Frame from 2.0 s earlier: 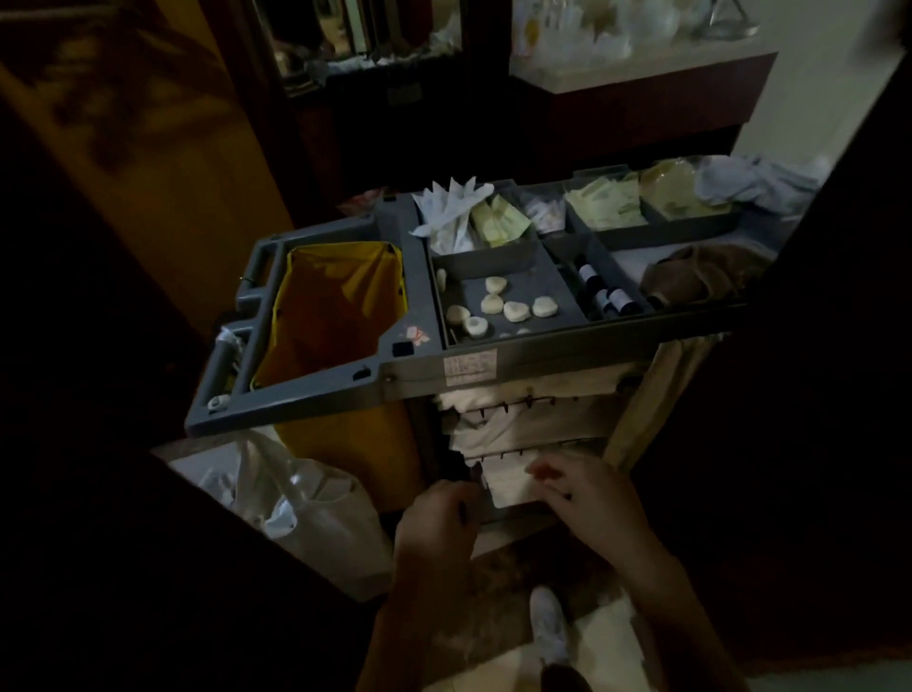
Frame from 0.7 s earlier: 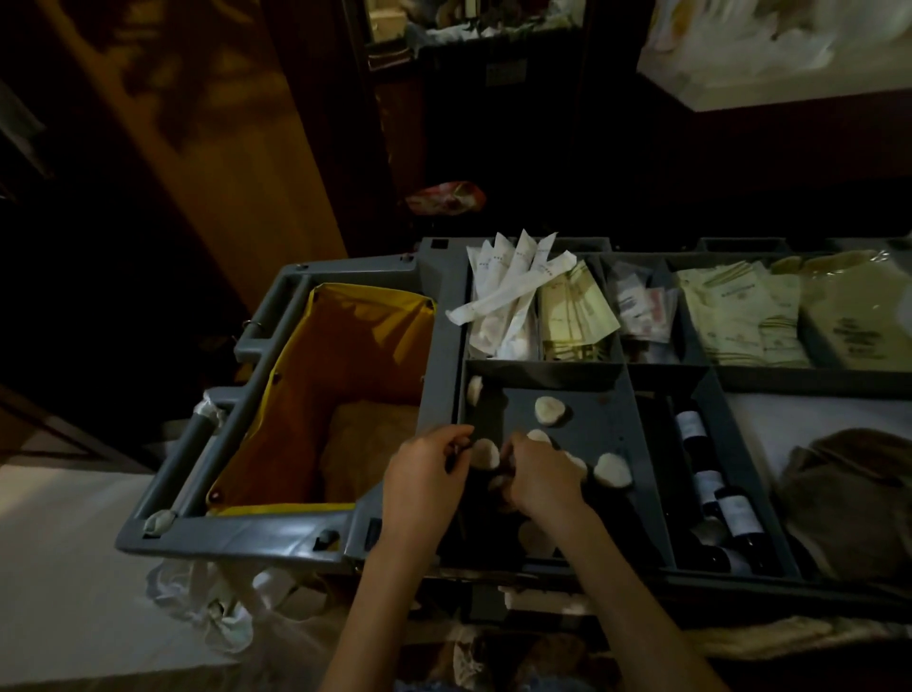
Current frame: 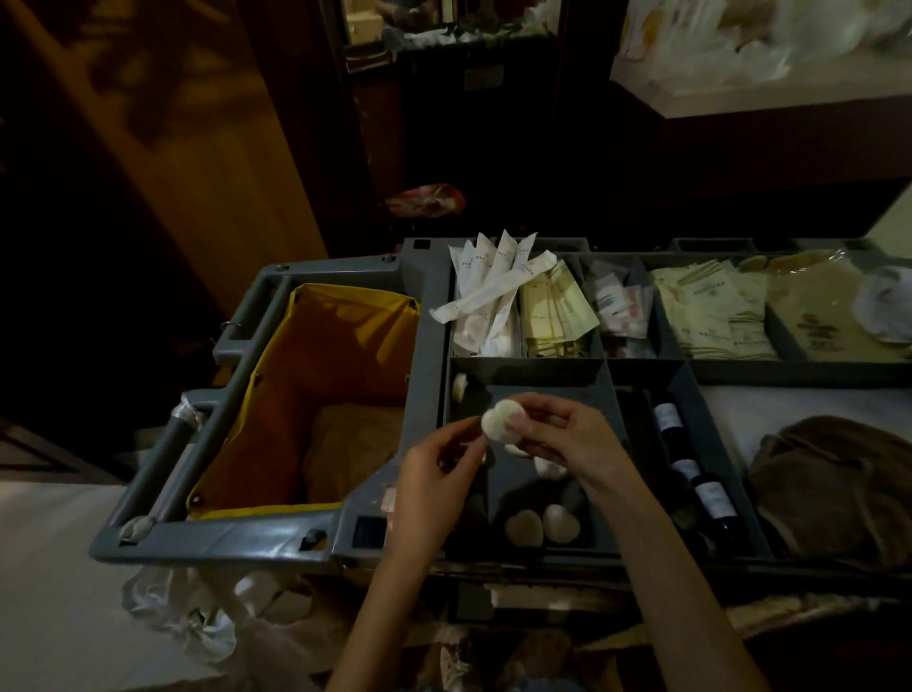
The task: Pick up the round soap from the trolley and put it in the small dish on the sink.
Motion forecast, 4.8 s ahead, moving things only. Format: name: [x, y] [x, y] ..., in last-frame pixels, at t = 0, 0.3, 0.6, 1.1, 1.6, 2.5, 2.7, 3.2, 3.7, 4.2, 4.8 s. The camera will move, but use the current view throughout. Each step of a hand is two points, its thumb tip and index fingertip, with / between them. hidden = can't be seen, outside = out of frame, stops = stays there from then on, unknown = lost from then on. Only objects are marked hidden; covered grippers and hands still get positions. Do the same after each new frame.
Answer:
small white heart-shaped soap: [503, 421] [497, 420] [479, 419] [446, 417] [429, 418] [433, 421] [456, 416] [630, 442] [756, 512] [846, 617] hidden
small white heart-shaped soap: [469, 452] [469, 452] [469, 452] [469, 452] [469, 452] [486, 436] [517, 409] [676, 445] [793, 525] [890, 673] outside
left hand: [483, 441]/[484, 416] [500, 449]/[490, 420] [483, 442]/[478, 423] [450, 427]/[448, 419] [429, 424]/[425, 415] [437, 432]/[426, 417] [456, 426]/[449, 414] [617, 443]/[613, 434] [726, 506]/[720, 498] [803, 604]/[806, 594] outside
right hand: [508, 424]/[507, 406] [492, 426]/[496, 403] [479, 408]/[477, 402] [458, 418]/[456, 403] [472, 448]/[468, 421] [483, 440]/[482, 424] [512, 419]/[516, 400] [666, 466]/[678, 450] [790, 533]/[791, 492] [866, 678]/[909, 629] unknown

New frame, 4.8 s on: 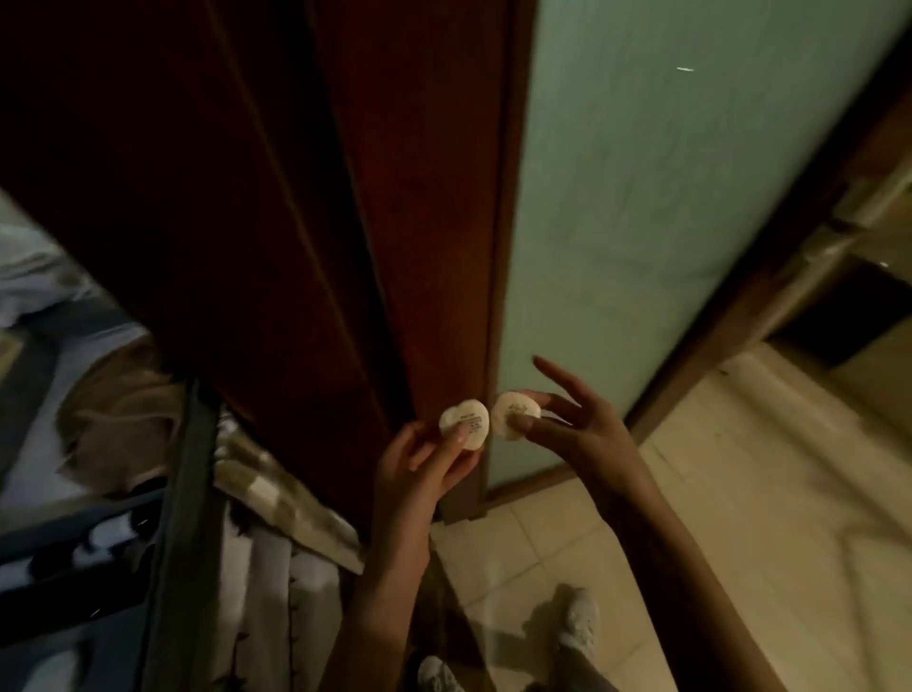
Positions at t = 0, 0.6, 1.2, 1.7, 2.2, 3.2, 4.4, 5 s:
small white heart-shaped soap: [465, 424] [896, 369] outside outside outside outside outside outside
small white heart-shaped soap: [514, 415] outside outside outside outside outside outside outside
left hand: [466, 430]/[456, 416] outside/[877, 367] outside outside outside outside outside outside
right hand: [516, 424]/[528, 355] outside outside outside outside outside outside outside

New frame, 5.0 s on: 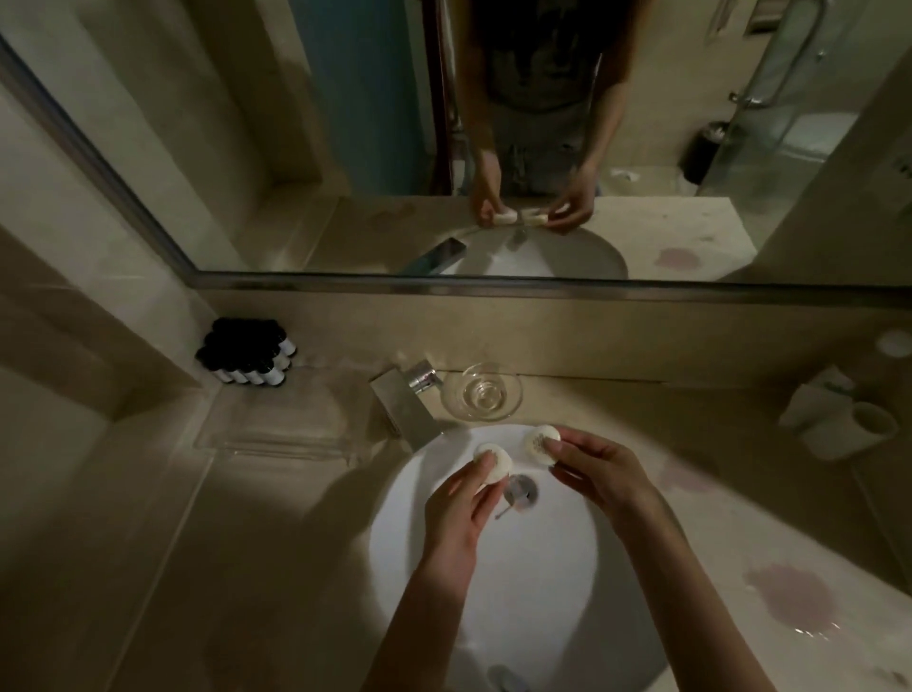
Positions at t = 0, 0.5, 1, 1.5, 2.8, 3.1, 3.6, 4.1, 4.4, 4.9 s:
small white heart-shaped soap: [493, 462] [474, 409] [466, 402] [466, 401] [469, 395] [473, 398] stops
small white heart-shaped soap: [543, 445] [502, 379] [476, 377] stops
left hand: [494, 464]/[495, 460] [461, 399]/[460, 418] [463, 385]/[452, 404] [465, 401]/[455, 402] [473, 391]/[458, 396] [481, 404]/[463, 402] [475, 413]/[456, 409] [464, 468]/[463, 458] [472, 518]/[473, 506] [475, 589]/[481, 580]
right hand: [549, 444]/[544, 431] [506, 374]/[508, 369] [480, 372]/[475, 364] [485, 380]/[474, 369] [484, 379]/[472, 347] [483, 377]/[471, 349] [488, 376]/[480, 359] [518, 420]/[513, 403] [543, 481]/[540, 465] [560, 573]/[557, 560]

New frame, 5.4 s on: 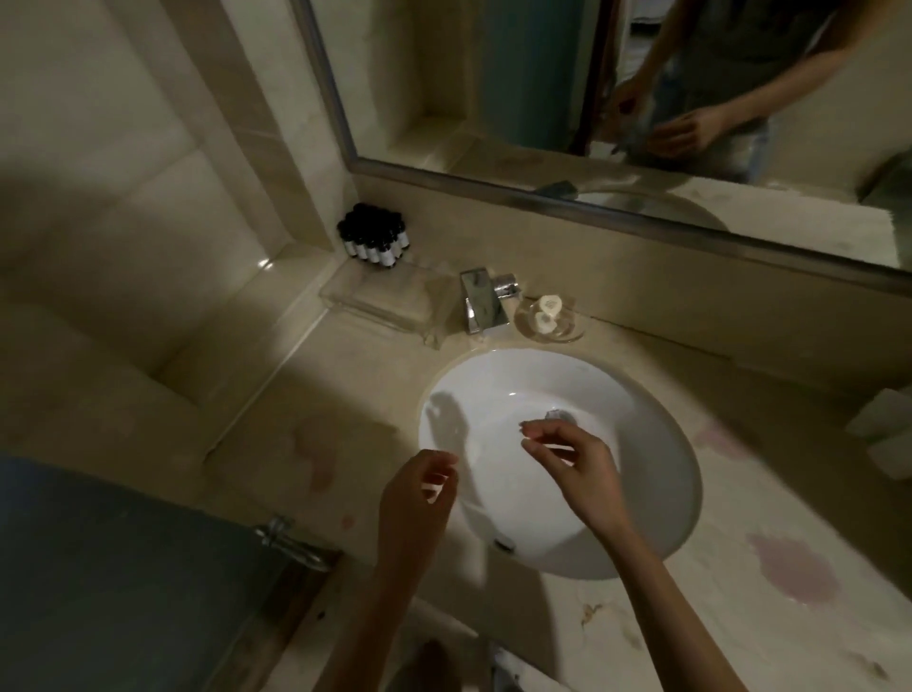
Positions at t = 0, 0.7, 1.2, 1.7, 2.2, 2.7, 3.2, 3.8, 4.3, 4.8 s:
left hand: [453, 474]/[458, 465] outside unknown
right hand: [527, 443]/[524, 435] outside unknown

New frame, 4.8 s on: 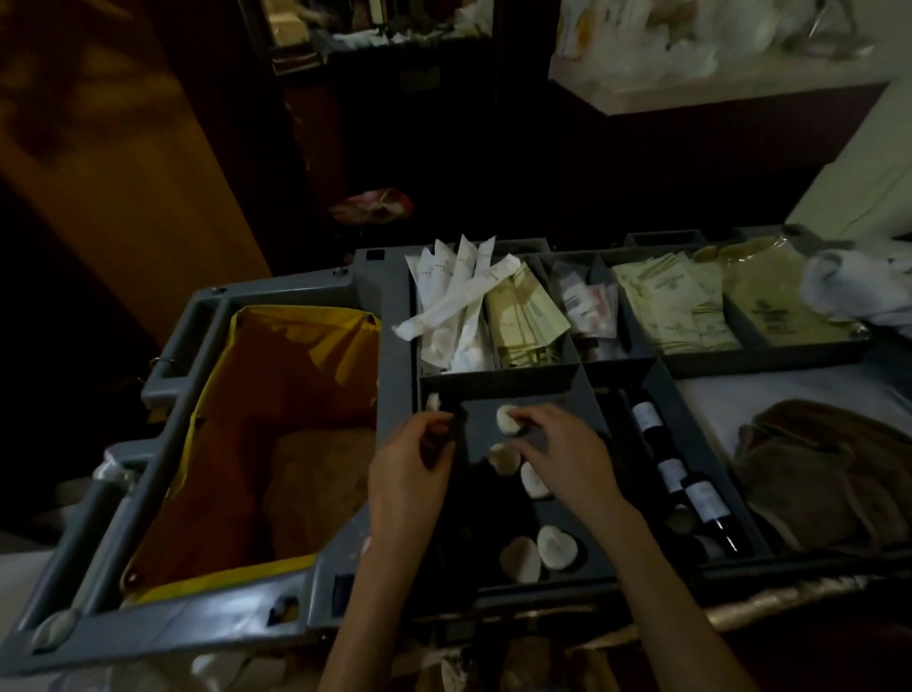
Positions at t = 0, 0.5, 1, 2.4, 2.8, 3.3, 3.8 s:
small white heart-shaped soap: [509, 418] [511, 416] [506, 413] [505, 398] [475, 390] [458, 393] [460, 398]
small white heart-shaped soap: [503, 458] [503, 458] [503, 458] [503, 458] [503, 458] [503, 457] [514, 397]
left hand: [448, 447]/[449, 419] [464, 445]/[467, 420] [462, 441]/[467, 416] [509, 397]/[516, 391] [477, 384]/[476, 380] [458, 387]/[455, 380] [463, 398]/[455, 390]
right hand: [509, 436]/[510, 410] [502, 422]/[517, 405] [502, 422]/[505, 399] [537, 407]/[530, 406] [527, 411]/[512, 394] [512, 459]/[513, 440] [509, 408]/[517, 393]

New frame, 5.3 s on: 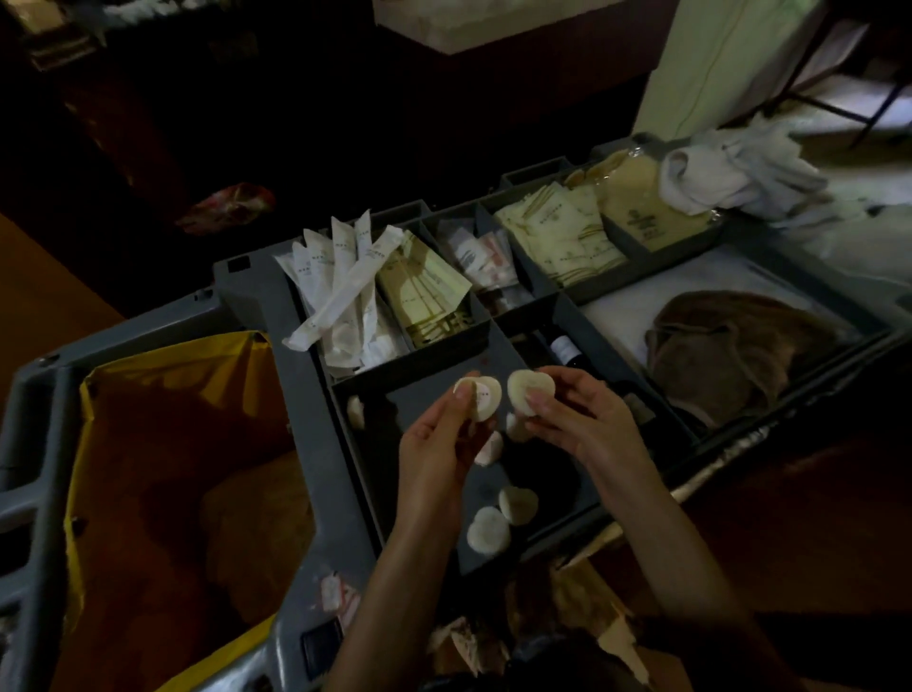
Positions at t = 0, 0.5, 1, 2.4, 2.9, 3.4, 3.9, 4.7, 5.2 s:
small white heart-shaped soap: [479, 397] [814, 617] hidden hidden hidden hidden hidden hidden hidden
small white heart-shaped soap: [530, 391] outside hidden hidden hidden hidden hidden hidden hidden
left hand: [467, 387]/[482, 378] [770, 570]/[807, 576] unknown
right hand: [531, 393]/[530, 376] outside unknown

